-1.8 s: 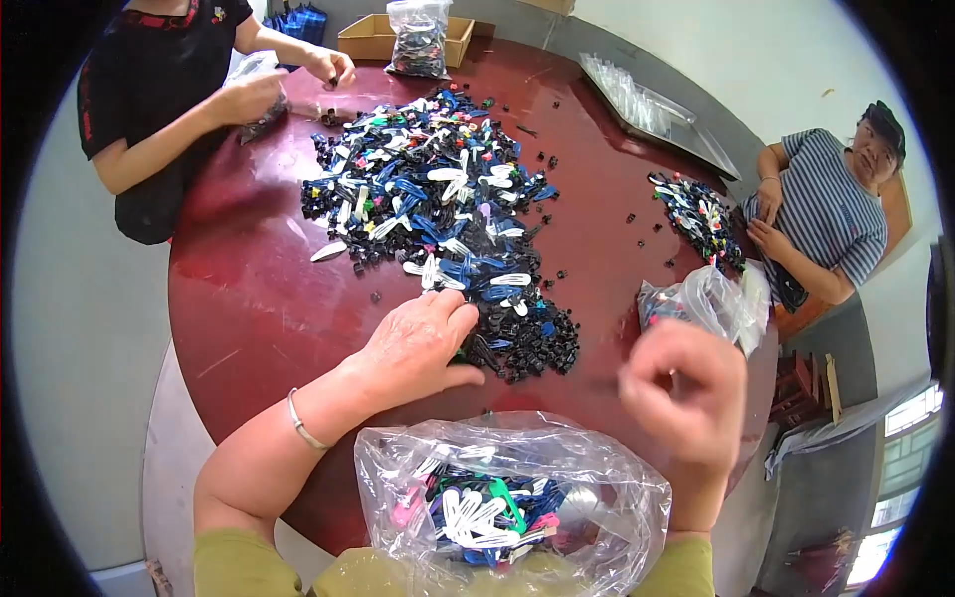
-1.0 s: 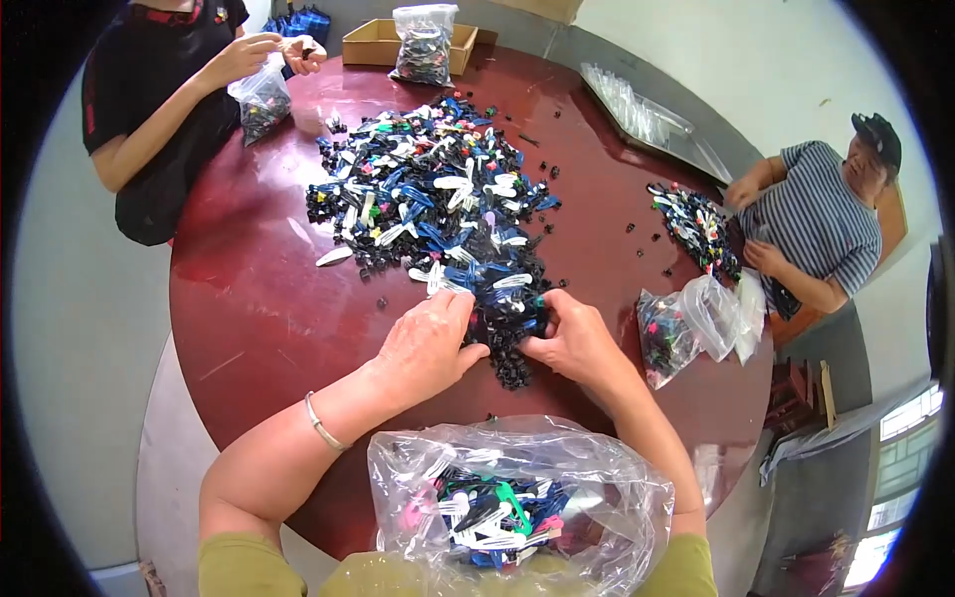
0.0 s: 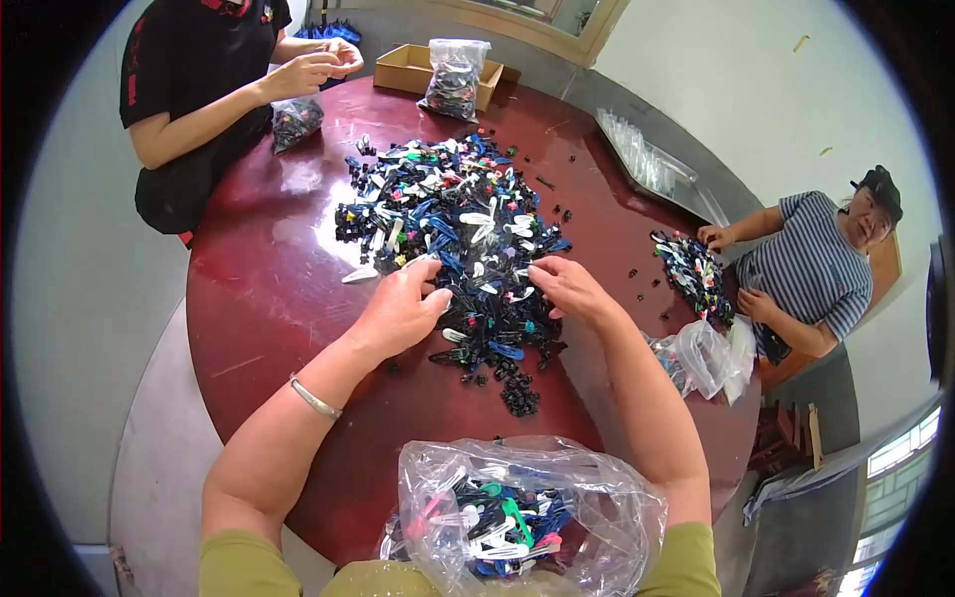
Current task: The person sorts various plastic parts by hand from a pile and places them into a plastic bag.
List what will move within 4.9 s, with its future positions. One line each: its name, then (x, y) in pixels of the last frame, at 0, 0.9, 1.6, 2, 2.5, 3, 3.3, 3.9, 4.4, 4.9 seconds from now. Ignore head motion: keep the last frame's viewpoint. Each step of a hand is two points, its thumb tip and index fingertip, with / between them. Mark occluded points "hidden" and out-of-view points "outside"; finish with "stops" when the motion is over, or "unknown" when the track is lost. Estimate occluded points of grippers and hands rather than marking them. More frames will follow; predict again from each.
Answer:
bunch of mixed hair clips: (489, 306) (511, 351) (518, 363) stops
purple hair clip: hidden (546, 307) (580, 364) stops
white hair clip: hidden hidden (538, 399) (538, 399) (539, 405) (534, 398) (528, 404) (622, 440) (470, 537) (470, 537)
left hand: (444, 295)/(434, 265) (496, 334)/(523, 318) (471, 416)/(475, 316) (489, 421)/(489, 309) (471, 357)/(468, 293) (465, 389)/(459, 335) (469, 408)/(477, 331) (478, 420)/(486, 330) (480, 409)/(487, 329) (473, 404)/(486, 326)
right hand: (528, 269)/(531, 271) (523, 315)/(520, 294) (570, 390)/(574, 352) (521, 425)/(541, 346) (533, 422)/(542, 397) (538, 409)/(534, 382) (541, 409)/(545, 400) (625, 446)/(632, 429) (522, 410)/(518, 399) (539, 402)/(540, 396)

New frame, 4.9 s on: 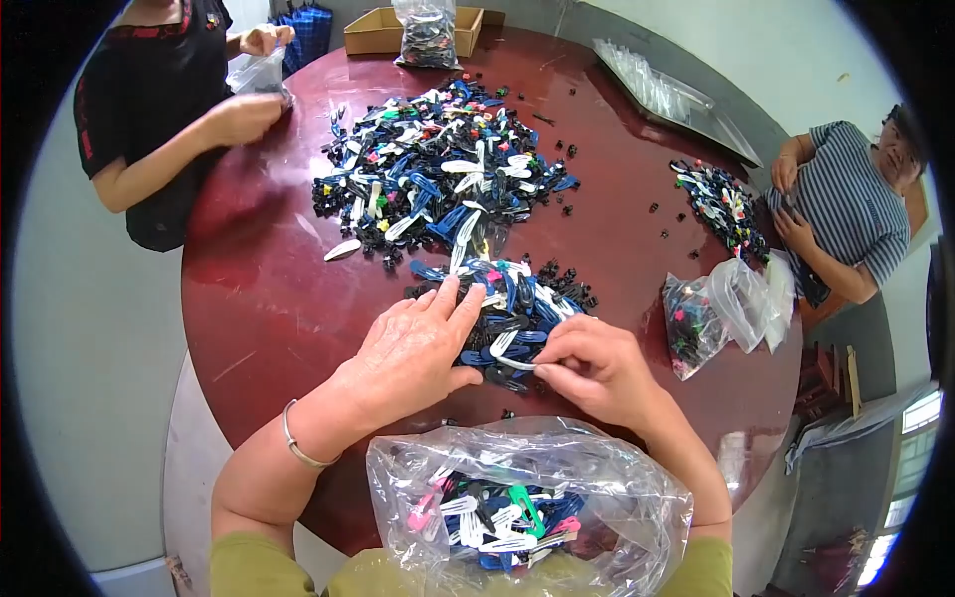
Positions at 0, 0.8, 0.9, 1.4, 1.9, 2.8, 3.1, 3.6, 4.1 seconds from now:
white hair clip: (516, 363) (484, 497) stops
blue hair clip: hidden (533, 337) (535, 336) (652, 440) (473, 526) hidden hidden hidden hidden
blue hair clip: hidden hidden hidden hidden (552, 335) (606, 347) (578, 317) (637, 422) hidden
left hand: (471, 377)/(476, 287) (470, 366)/(462, 345) (471, 367)/(463, 345) (483, 346)/(483, 319) (479, 335)/(477, 325) (494, 337)/(497, 318) (500, 343)/(504, 320) (494, 322)/(495, 311) (508, 340)/(507, 333)
right hand: (544, 371)/(546, 364) (552, 347)/(545, 332) (555, 344)/(551, 332) (649, 453)/(657, 435) (564, 351)/(570, 337) (614, 373)/(615, 364) (580, 337)/(581, 336) (638, 449)/(643, 426) (556, 356)/(557, 345)

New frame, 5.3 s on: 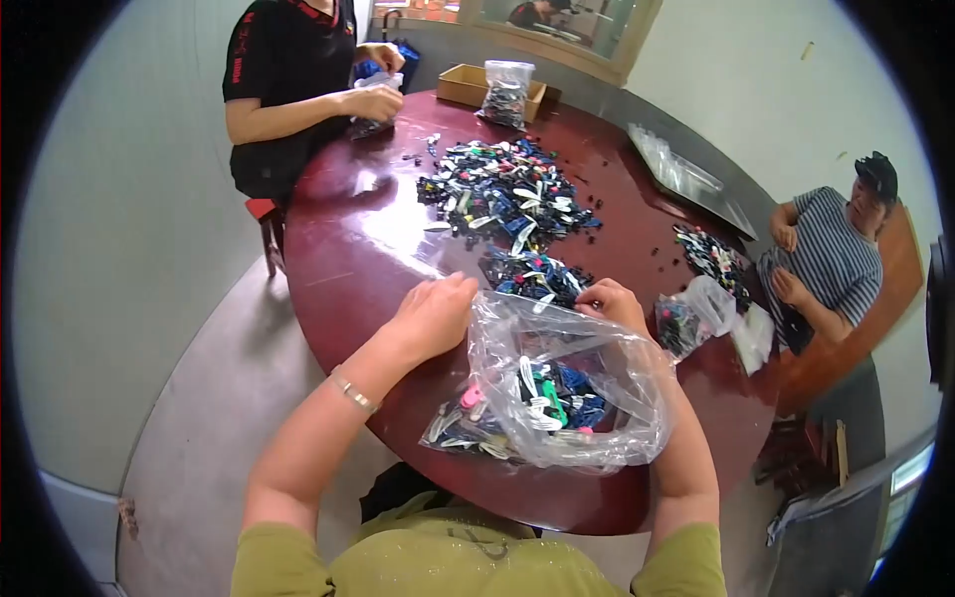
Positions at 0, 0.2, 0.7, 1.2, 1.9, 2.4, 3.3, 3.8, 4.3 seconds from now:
purple hair clip: hidden hidden (581, 284) (608, 270) (647, 319) (566, 349) stops
white hair clip: hidden hidden hidden hidden (573, 290) (572, 287) (593, 346) hidden hidden
left hand: (474, 315)/(464, 299) (520, 286)/(511, 273) (525, 279)/(520, 275) (537, 286)/(535, 277) (534, 306)/(543, 284) (536, 299)/(540, 287) (538, 293)/(542, 284) (529, 294)/(533, 285) (532, 281)/(528, 277)
right hand: (579, 309)/(583, 303) (582, 305)/(584, 296) (587, 284)/(581, 281) (614, 270)/(610, 262) (646, 315)/(651, 294) (582, 303)/(585, 298) (630, 318)/(640, 316) (589, 309)/(592, 308) (630, 313)/(630, 308)

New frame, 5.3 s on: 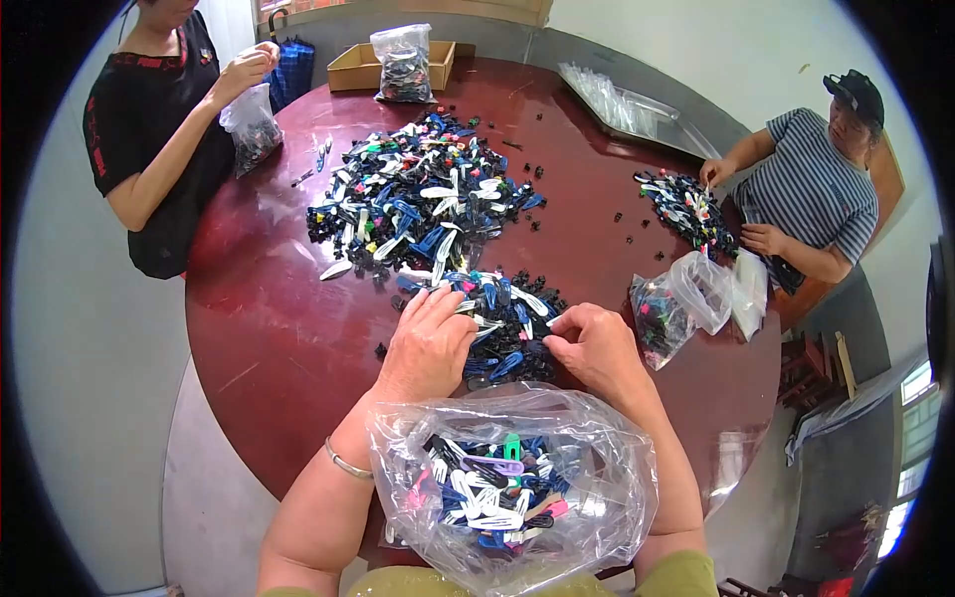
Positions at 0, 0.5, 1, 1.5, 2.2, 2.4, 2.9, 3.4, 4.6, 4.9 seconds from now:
white hair clip: (554, 325) (554, 325) (554, 325) (557, 324) (536, 313) hidden hidden hidden hidden hidden
white hair clip: hidden hidden hidden hidden hidden hidden (529, 322) (529, 322) (534, 316) (568, 332)
left hand: (469, 334)/(468, 326) (467, 330)/(464, 323) (460, 330)/(461, 309) (461, 335)/(461, 307) (460, 335)/(460, 308) (464, 337)/(468, 314) (467, 342)/(464, 308) (461, 344)/(455, 320) stops
right hand: (551, 340)/(559, 336) (602, 389)/(605, 385) (581, 321)/(579, 308) (565, 333)/(570, 331) (545, 321)/(544, 314) (531, 327)/(534, 312) (559, 304)/(562, 304) (569, 348)/(569, 350) (541, 327)/(548, 324) (577, 346)/(583, 336)

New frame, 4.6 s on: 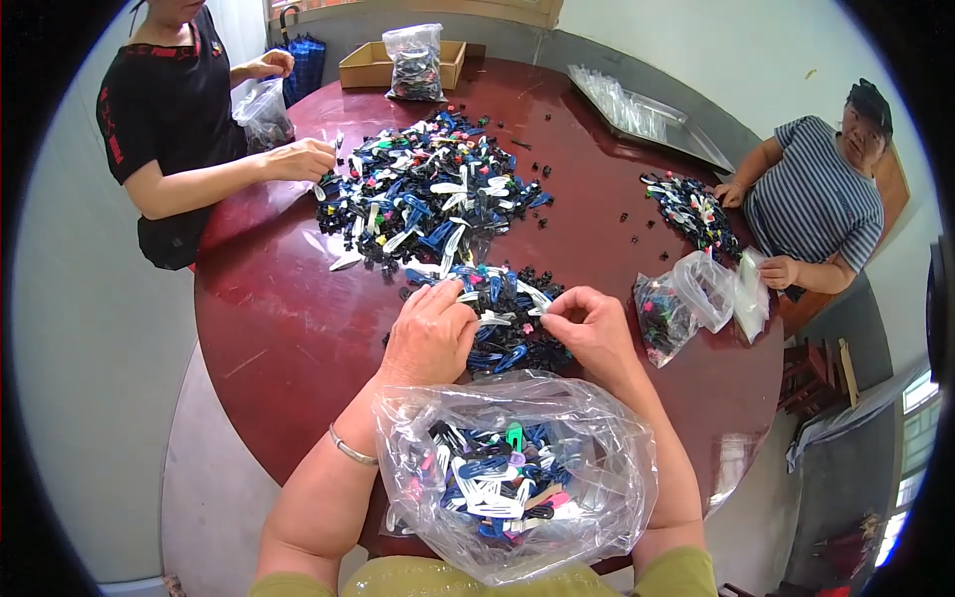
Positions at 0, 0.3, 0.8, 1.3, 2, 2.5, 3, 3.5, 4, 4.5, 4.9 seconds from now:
white hair clip: (539, 310) (571, 324) (467, 448) (467, 448) (467, 448) hidden hidden hidden hidden hidden hidden
white hair clip: hidden (535, 295) (535, 295) (535, 297) (553, 294) (464, 444) (464, 444) (464, 444) hidden hidden hidden
blue hair clip: hidden hidden hidden hidden hidden (545, 310) (538, 308) (574, 296) (459, 464) hidden hidden
blue hair clip: hidden hidden hidden hidden hidden hidden hidden hidden (545, 309) (563, 289) hidden
right hand: (545, 320)/(552, 318) (579, 336)/(585, 325) (548, 311)/(552, 296) (556, 311)/(559, 305) (567, 295)/(565, 297) (576, 310)/(576, 304) (553, 317)/(560, 314) (584, 311)/(586, 314) (561, 312)/(562, 302) (565, 301)/(564, 300) (558, 325)/(556, 315)

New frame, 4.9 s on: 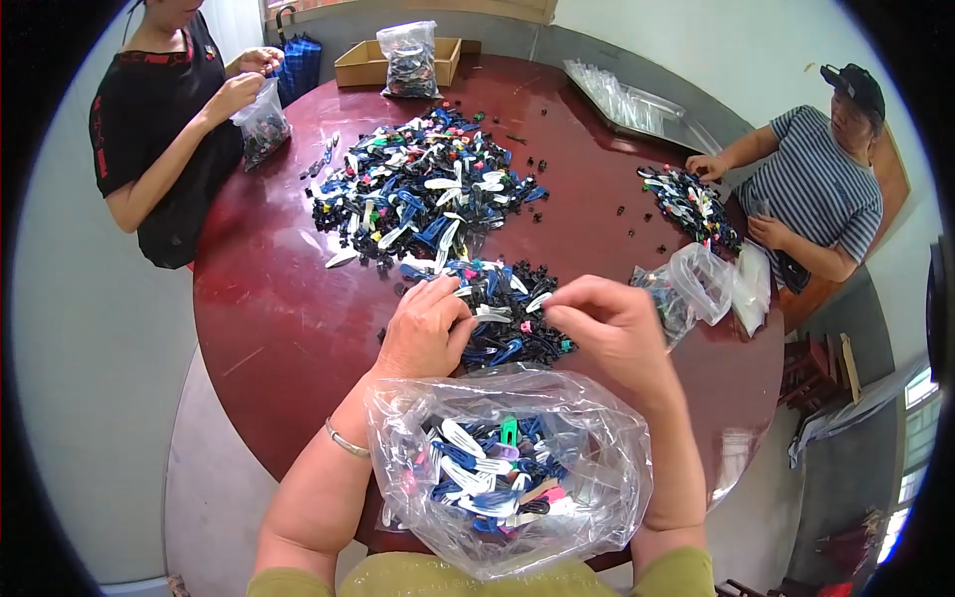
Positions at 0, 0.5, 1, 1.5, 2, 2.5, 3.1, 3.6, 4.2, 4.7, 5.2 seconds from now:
white hair clip: hidden hidden (499, 307) (500, 315) (544, 295) hidden hidden hidden hidden hidden hidden
white hair clip: hidden hidden hidden hidden hidden (539, 302) (539, 304) (544, 299) (549, 293) (482, 508) (482, 508)
left hand: (470, 325)/(462, 315) (470, 331)/(455, 283) (465, 328)/(465, 294) (476, 317)/(479, 300) (460, 302)/(477, 289) (457, 303)/(464, 288) (467, 324)/(464, 306) (464, 312)/(462, 304) (455, 304)/(454, 299) (456, 309)/(450, 308) (475, 325)/(470, 320)
right hand: (550, 317)/(548, 307) (555, 310)/(555, 307) (533, 316)/(535, 303) (508, 327)/(509, 310) (546, 295)/(547, 287) (555, 304)/(554, 293) (547, 301)/(549, 299) (549, 308)/(544, 306) (549, 289)/(546, 271) (593, 386)/(579, 357) (512, 325)/(513, 315)

